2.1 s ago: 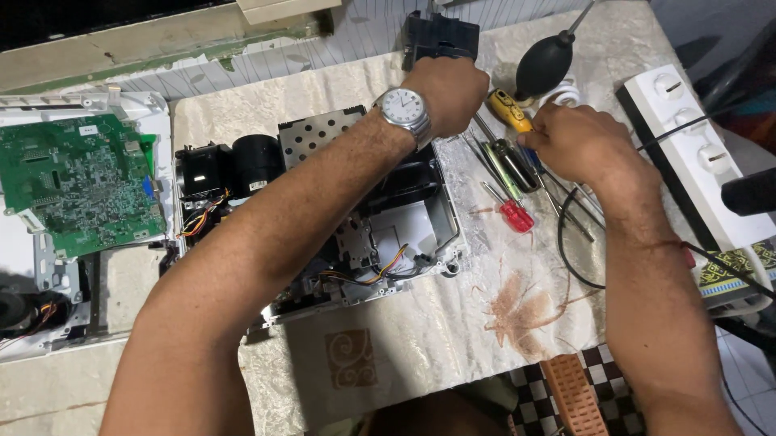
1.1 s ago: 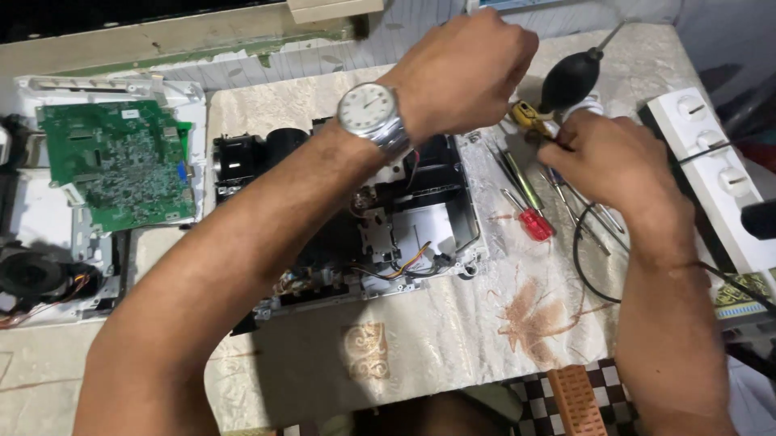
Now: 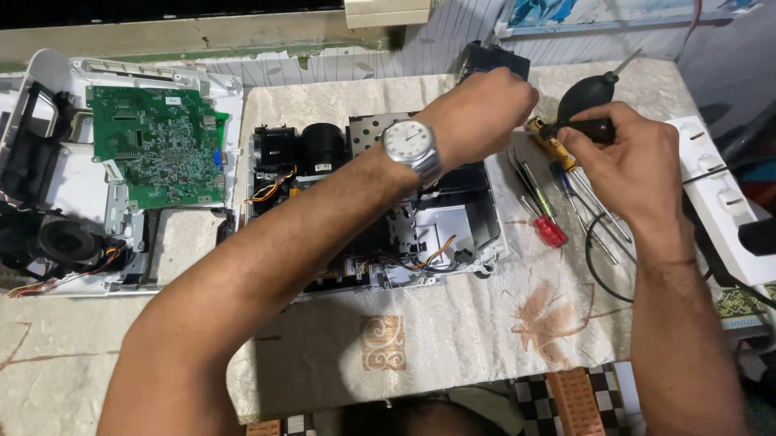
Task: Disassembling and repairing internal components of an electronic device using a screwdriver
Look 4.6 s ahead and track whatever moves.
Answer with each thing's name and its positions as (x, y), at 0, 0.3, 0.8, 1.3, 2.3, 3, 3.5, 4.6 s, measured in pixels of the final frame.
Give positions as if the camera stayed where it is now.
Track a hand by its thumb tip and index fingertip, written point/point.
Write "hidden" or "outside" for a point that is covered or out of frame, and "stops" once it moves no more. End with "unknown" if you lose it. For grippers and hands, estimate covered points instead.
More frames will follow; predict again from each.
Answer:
black-handled screwdriver: (570, 130) (585, 129) (589, 128) (625, 97) (432, 160) (588, 183) (554, 183) (528, 187)
small metal screw: hidden hidden hidden hidden (328, 213) (373, 220) (375, 215) (364, 217)
left hand: (499, 121)/(515, 127) (517, 119)/(524, 116) (511, 131)/(515, 141) (526, 96)/(529, 106) (327, 222)/(327, 195) (370, 231)/(377, 210) (372, 227)/(378, 207) (363, 226)/(364, 190)
right hand: (562, 134)/(574, 122) (569, 131)/(582, 122) (581, 128)/(592, 122) (635, 92)/(654, 93) (477, 133)/(486, 111) (576, 188)/(596, 193) (550, 189)/(552, 178) unknown

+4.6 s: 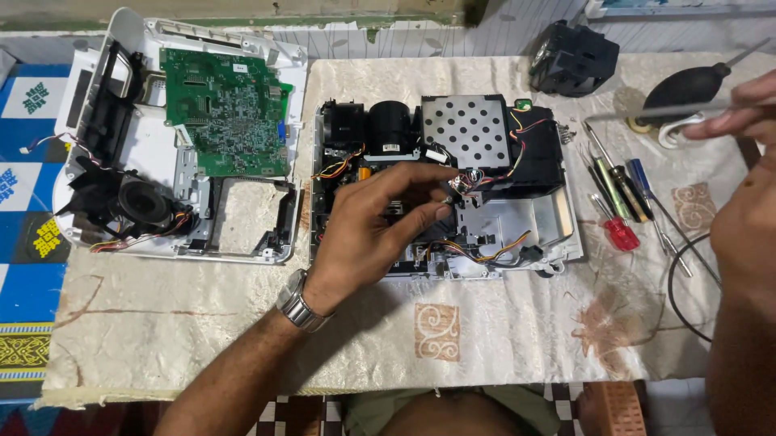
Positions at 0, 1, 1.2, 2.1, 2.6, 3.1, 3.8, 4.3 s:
yellow-handled screwdriver: hidden (648, 130) (633, 123) (492, 87) (461, 114) (424, 159) (427, 189) (405, 181)
small metal screw: (451, 200) (445, 199) (438, 199) (388, 220) (371, 244) (365, 252) hidden hidden
left hand: (448, 209)/(455, 171) (446, 211)/(452, 190) (440, 209)/(447, 193) (398, 227)/(408, 204) (372, 205)/(399, 195) (352, 200)/(387, 188) (358, 202)/(369, 152) (387, 213)/(385, 139)

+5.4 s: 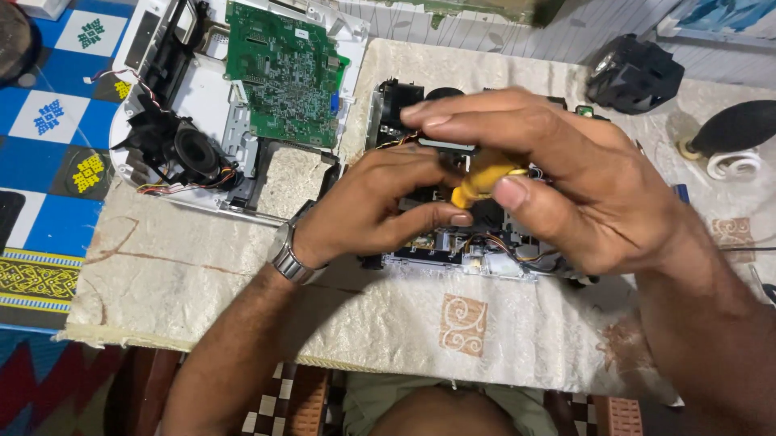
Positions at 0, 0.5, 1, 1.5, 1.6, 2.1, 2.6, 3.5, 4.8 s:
yellow-handled screwdriver: (481, 182) (471, 199) (451, 209) (445, 186) (448, 170) (690, 141) outside (752, 82) outside
left hand: (461, 217)/(468, 191) (428, 169)/(431, 168) (423, 161)/(423, 160) (426, 191)/(434, 181) (430, 188)/(431, 184) (449, 174)/(458, 172) (459, 171)/(464, 171) (439, 159)/(441, 159) (621, 128)/(636, 118)
right hand: (499, 189)/(441, 123) (461, 207)/(464, 166) (448, 219)/(463, 188) (438, 205)/(426, 144) (422, 195)/(440, 144) (730, 85)/(772, 82) outside (759, 49)/outside outside

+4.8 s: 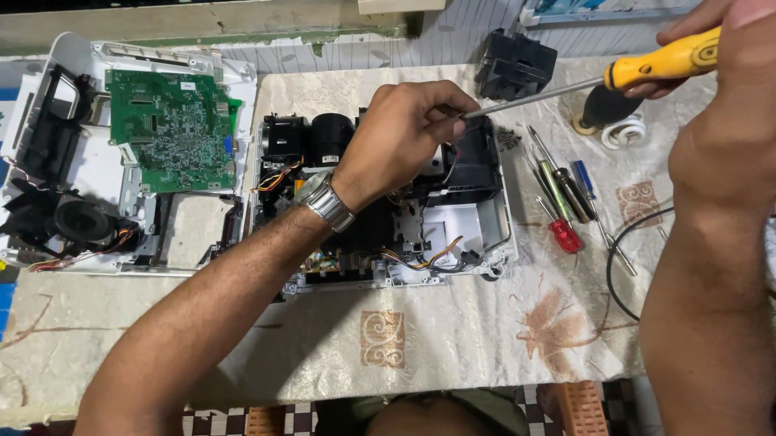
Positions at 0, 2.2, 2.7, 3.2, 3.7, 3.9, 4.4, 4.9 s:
yellow-handled screwdriver: (640, 70) (335, 93) (321, 87) (328, 82) (356, 77) (331, 78) (299, 89) (278, 99)
small metal screw: (462, 117) (245, 168) (242, 164) (248, 156) (260, 155) (243, 152) (231, 153) (226, 162)
right hand: (751, 2)/(670, 42) (336, 43)/(358, 50) (317, 39)/(339, 49) (331, 38)/(355, 10) (370, 30)/(387, 12) (344, 33)/(362, 4) (295, 55)/(327, 35) (270, 81)/(286, 36)

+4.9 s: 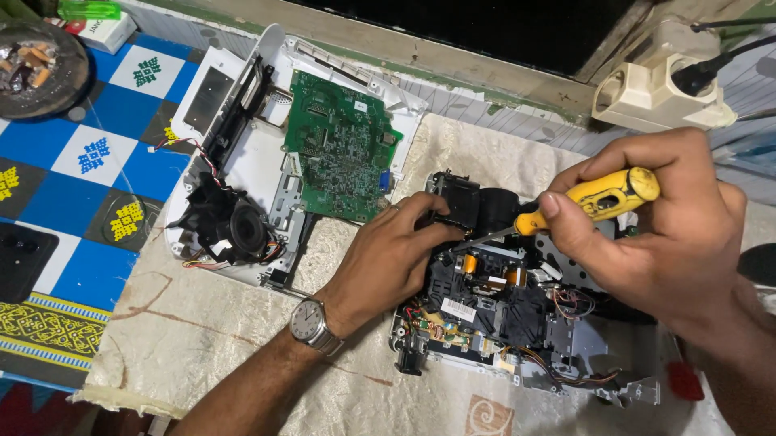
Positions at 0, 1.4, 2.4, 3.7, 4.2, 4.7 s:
yellow-handled screwdriver: (548, 217) (539, 203) (542, 210) (549, 213) (562, 217) (566, 218)
left hand: (420, 249)/(459, 231) (459, 240)/(463, 235) (458, 244)/(459, 239) (431, 245)/(458, 232) (431, 234)/(444, 187) (437, 238)/(429, 181)
right hand: (545, 195)/(595, 167) (523, 182)/(574, 153) (505, 245)/(563, 201) (539, 213)/(576, 185) (560, 214)/(596, 184) (563, 213)/(601, 182)

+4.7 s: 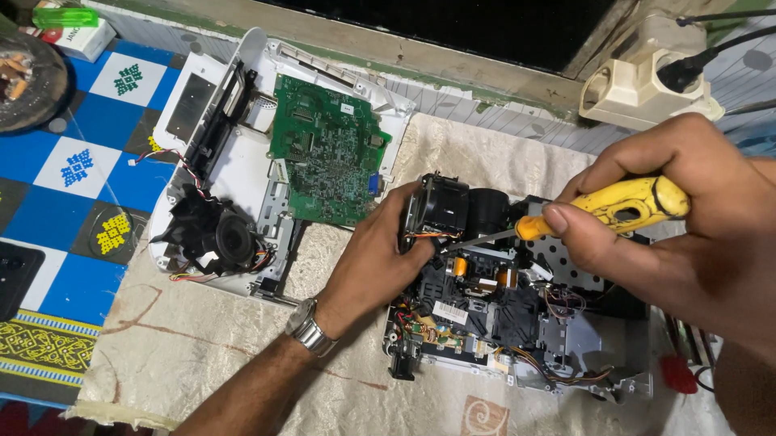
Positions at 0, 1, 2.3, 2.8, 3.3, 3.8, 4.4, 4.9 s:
yellow-handled screwdriver: (553, 224) (575, 235) (589, 294) (576, 303) (566, 300) (568, 303) (579, 298) hidden
left hand: (428, 242)/(419, 184) (427, 242)/(409, 177) (430, 259)/(407, 181) stops
right hand: (550, 219)/(587, 187) (580, 238)/(607, 232) (579, 319)/(590, 294) (570, 325)/(594, 313) (567, 327)/(578, 325) (571, 328)/(573, 324) (596, 334)/(588, 301) unknown

